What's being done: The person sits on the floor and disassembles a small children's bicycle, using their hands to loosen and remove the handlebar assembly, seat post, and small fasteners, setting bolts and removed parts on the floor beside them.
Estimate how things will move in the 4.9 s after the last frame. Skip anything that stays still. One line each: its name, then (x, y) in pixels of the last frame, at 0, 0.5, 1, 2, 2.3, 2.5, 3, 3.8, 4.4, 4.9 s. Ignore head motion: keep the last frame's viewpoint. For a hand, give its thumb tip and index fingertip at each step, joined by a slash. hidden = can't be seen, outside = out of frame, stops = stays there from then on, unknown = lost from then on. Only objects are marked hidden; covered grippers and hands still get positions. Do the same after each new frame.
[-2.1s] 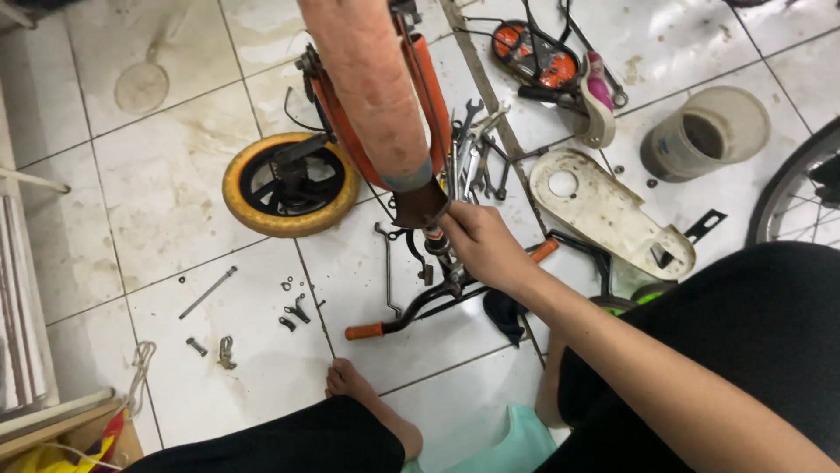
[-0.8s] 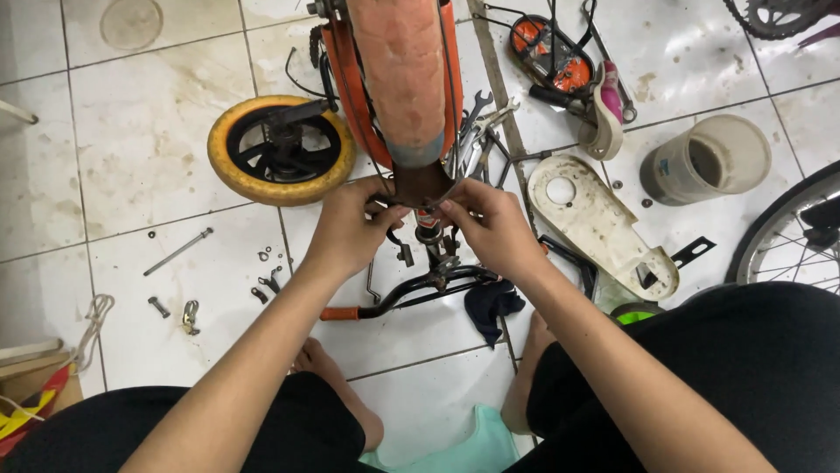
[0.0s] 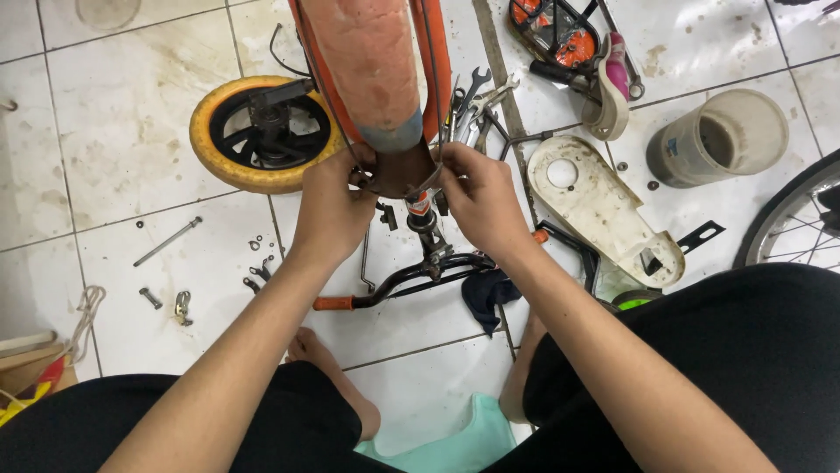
black brake caliper: (381, 197) (380, 193) (373, 200) (389, 236) (384, 228) (384, 224) (369, 192) (361, 164) (364, 170) (369, 182)
left hand: (373, 184)/(380, 165) (379, 183)/(375, 164) (384, 198)/(377, 186) (378, 246)/(380, 225) (375, 252)/(365, 249) (377, 223)/(367, 229) (349, 187)/(351, 193) (369, 169)/(358, 152) (370, 174)/(360, 152) (393, 181)/(360, 145)
right hand: (446, 172)/(432, 159) (446, 165)/(435, 152) (432, 183)/(425, 173) (388, 253)/(392, 237) (391, 243)/(407, 231) (387, 239)/(404, 229) (418, 192)/(408, 186) (425, 162)/(421, 159) stops

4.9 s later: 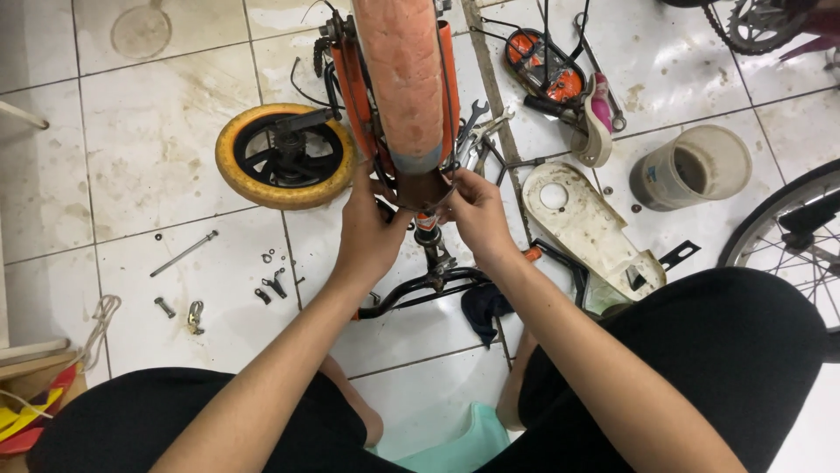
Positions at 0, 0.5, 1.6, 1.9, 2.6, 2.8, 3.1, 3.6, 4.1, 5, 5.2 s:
black brake caliper: (390, 201) (395, 213) (408, 226) (408, 228) (412, 234) (412, 228) (409, 227) (436, 208) (435, 202) (442, 172) (439, 171)
left hand: (414, 200)/(385, 168) (422, 218)/(385, 170) (403, 207)/(392, 197) (410, 205)/(397, 194) (411, 203)/(402, 194) (412, 202)/(402, 192) (403, 202)/(391, 195) (417, 215)/(412, 208) (412, 210)/(408, 206) (406, 216)/(406, 237) (405, 211)/(404, 241)
right hand: (438, 183)/(434, 188) (438, 182)/(433, 186) (449, 186)/(448, 178) (446, 184)/(443, 177) (428, 212)/(424, 204) (411, 229)/(412, 218) (418, 253)/(422, 237) (456, 201)/(471, 168) (450, 169)/(470, 129) (452, 190)/(447, 147) (450, 189)/(449, 154)

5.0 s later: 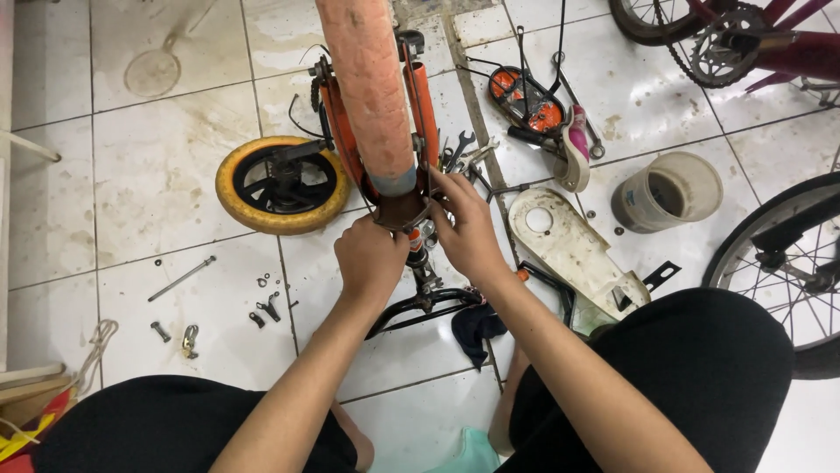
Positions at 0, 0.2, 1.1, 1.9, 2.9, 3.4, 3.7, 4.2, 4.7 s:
black brake caliper: (423, 187) (420, 185) (375, 197) (375, 193) (376, 195) (375, 192) (374, 192) (384, 190) (384, 190)
orange children's bicycle: (387, 155) (387, 154) (399, 155) (400, 154) (413, 148) (415, 147) (414, 146) (431, 142) (431, 142)
left hand: (391, 228)/(392, 248) (390, 223)/(390, 252) (375, 215)/(376, 203) (386, 210)/(385, 206) (388, 214)/(385, 210) (394, 216)/(390, 209) (391, 216)/(386, 211) (319, 265)/(316, 256) (273, 309)/(260, 302)
right hand: (431, 202)/(425, 163) (430, 201)/(428, 169) (420, 206)/(422, 178) (417, 202)/(422, 186) (423, 210)/(438, 181) (422, 214)/(434, 183) (418, 213)/(435, 183) (411, 232)/(435, 240) (316, 294)/(316, 283)

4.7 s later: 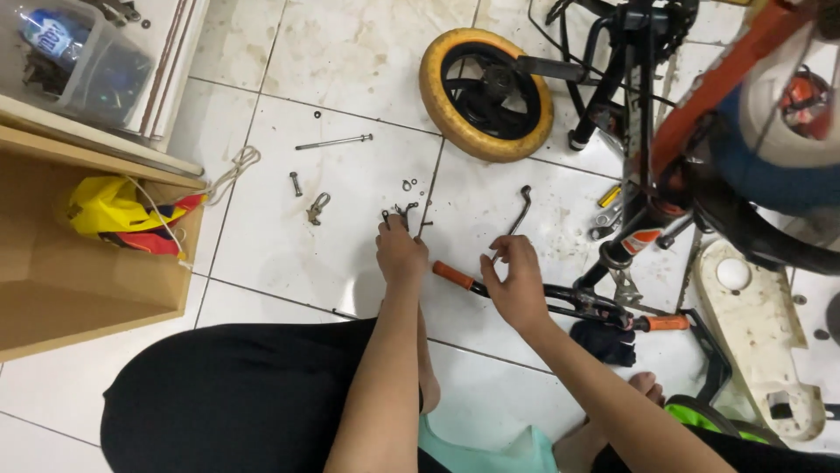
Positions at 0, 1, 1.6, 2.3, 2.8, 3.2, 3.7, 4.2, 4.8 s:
small screw: hidden (422, 196) (432, 207) (448, 209) (547, 203) (667, 254) (661, 252) (666, 257) (668, 241)
left hand: (415, 239)/(403, 224) (406, 222)/(383, 204) (400, 221)/(390, 212) (445, 216)/(447, 210) (540, 217)/(540, 207) (637, 247)/(640, 240) (651, 252)/(651, 242) (662, 255)/(658, 243) (662, 247)/(662, 234)
right hand: (482, 257)/(491, 247) (422, 197)/(421, 192) (433, 203)/(433, 200) (450, 198)/(453, 193) (548, 227)/(553, 221) (690, 281)/(689, 270) (692, 270)/(693, 265) (697, 264)/(697, 260) (694, 261)/(694, 266)

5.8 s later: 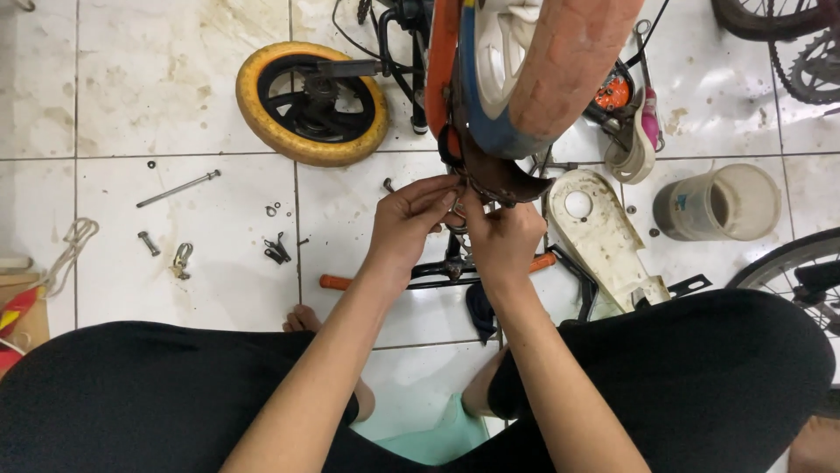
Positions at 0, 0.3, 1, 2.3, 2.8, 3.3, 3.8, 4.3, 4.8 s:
right hand: (472, 181)/(479, 194) (471, 183)/(478, 190) (479, 177)/(488, 211) (479, 176)/(487, 219) (472, 177)/(476, 212) (480, 186)/(478, 221) (468, 186)/(476, 221) (482, 190)/(484, 198) (483, 195)/(479, 203)

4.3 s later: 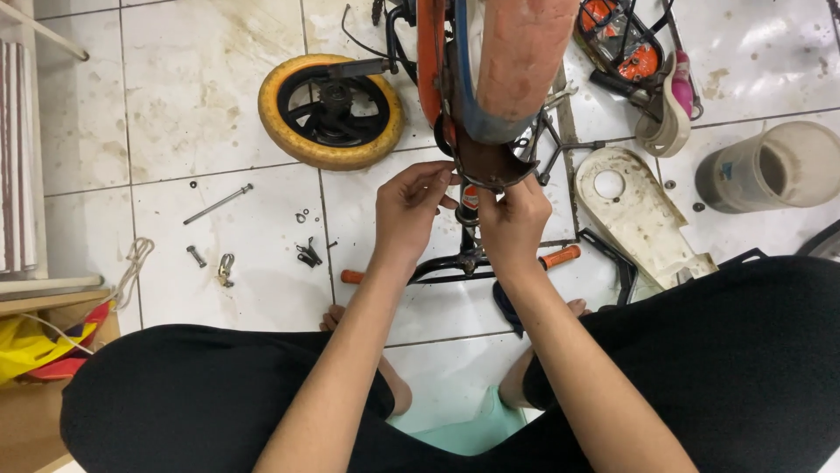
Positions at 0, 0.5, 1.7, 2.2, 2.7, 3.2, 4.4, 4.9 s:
left hand: (449, 176)/(456, 165) (449, 176)/(454, 167) (454, 175)/(456, 167) (462, 178)/(465, 178) (458, 183)/(460, 173) (464, 177)/(460, 170) (478, 174)/(481, 176) (471, 174)/(477, 176)
right hand: (483, 170)/(485, 177) (485, 174)/(481, 182) (483, 175)/(486, 171) (478, 179)/(482, 176) (470, 178)/(483, 174) (470, 175)/(484, 174) (487, 175)/(481, 173) (495, 184)/(494, 173)

